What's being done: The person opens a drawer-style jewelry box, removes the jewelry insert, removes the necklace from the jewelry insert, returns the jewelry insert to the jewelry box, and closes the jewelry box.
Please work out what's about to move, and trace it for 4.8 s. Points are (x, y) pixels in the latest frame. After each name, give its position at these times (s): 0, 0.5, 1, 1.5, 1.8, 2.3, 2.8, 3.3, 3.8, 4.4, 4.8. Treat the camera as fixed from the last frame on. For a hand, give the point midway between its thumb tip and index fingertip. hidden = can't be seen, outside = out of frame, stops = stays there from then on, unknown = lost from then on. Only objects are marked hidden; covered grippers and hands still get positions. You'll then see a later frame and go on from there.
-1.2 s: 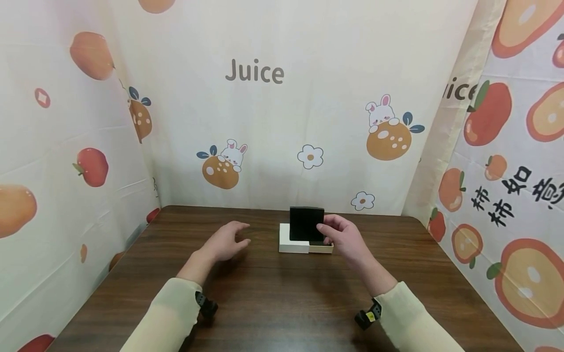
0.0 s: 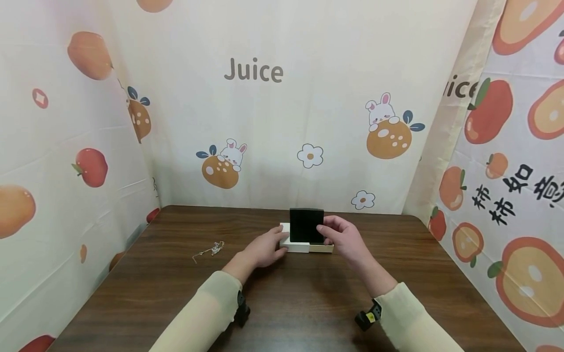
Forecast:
black square jewelry insert: (307, 226) (311, 219) (317, 214) (319, 217) (321, 220) (323, 228) (322, 231) (321, 232) stops
right hand: (320, 227) (323, 221) (329, 216) (331, 216) (332, 220) (335, 228) (335, 230) (334, 228) (330, 233) (328, 238) (326, 241)

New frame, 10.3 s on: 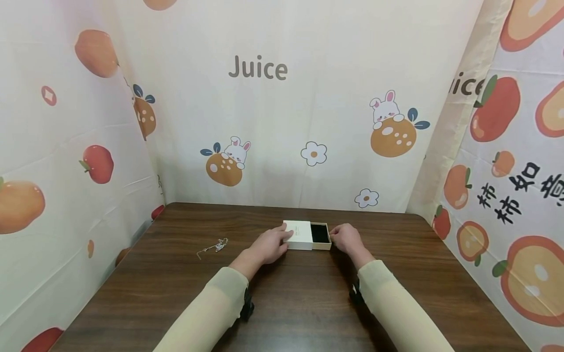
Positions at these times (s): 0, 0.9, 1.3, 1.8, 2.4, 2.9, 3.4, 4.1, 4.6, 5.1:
right hand: (331, 239) (328, 239) (326, 238) (325, 238) (323, 238) (321, 238) (315, 238) stops

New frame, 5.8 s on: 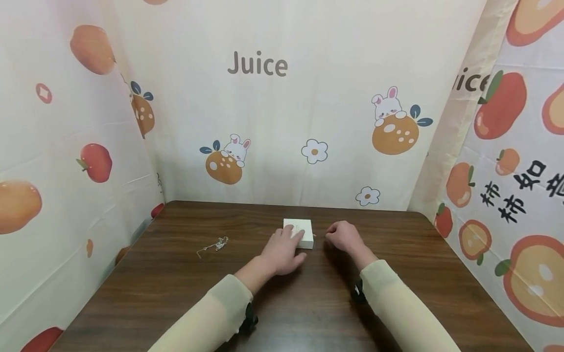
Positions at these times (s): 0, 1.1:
white drawer-style jewelry box: (299, 233) (290, 212)
left hand: (305, 244) (304, 230)

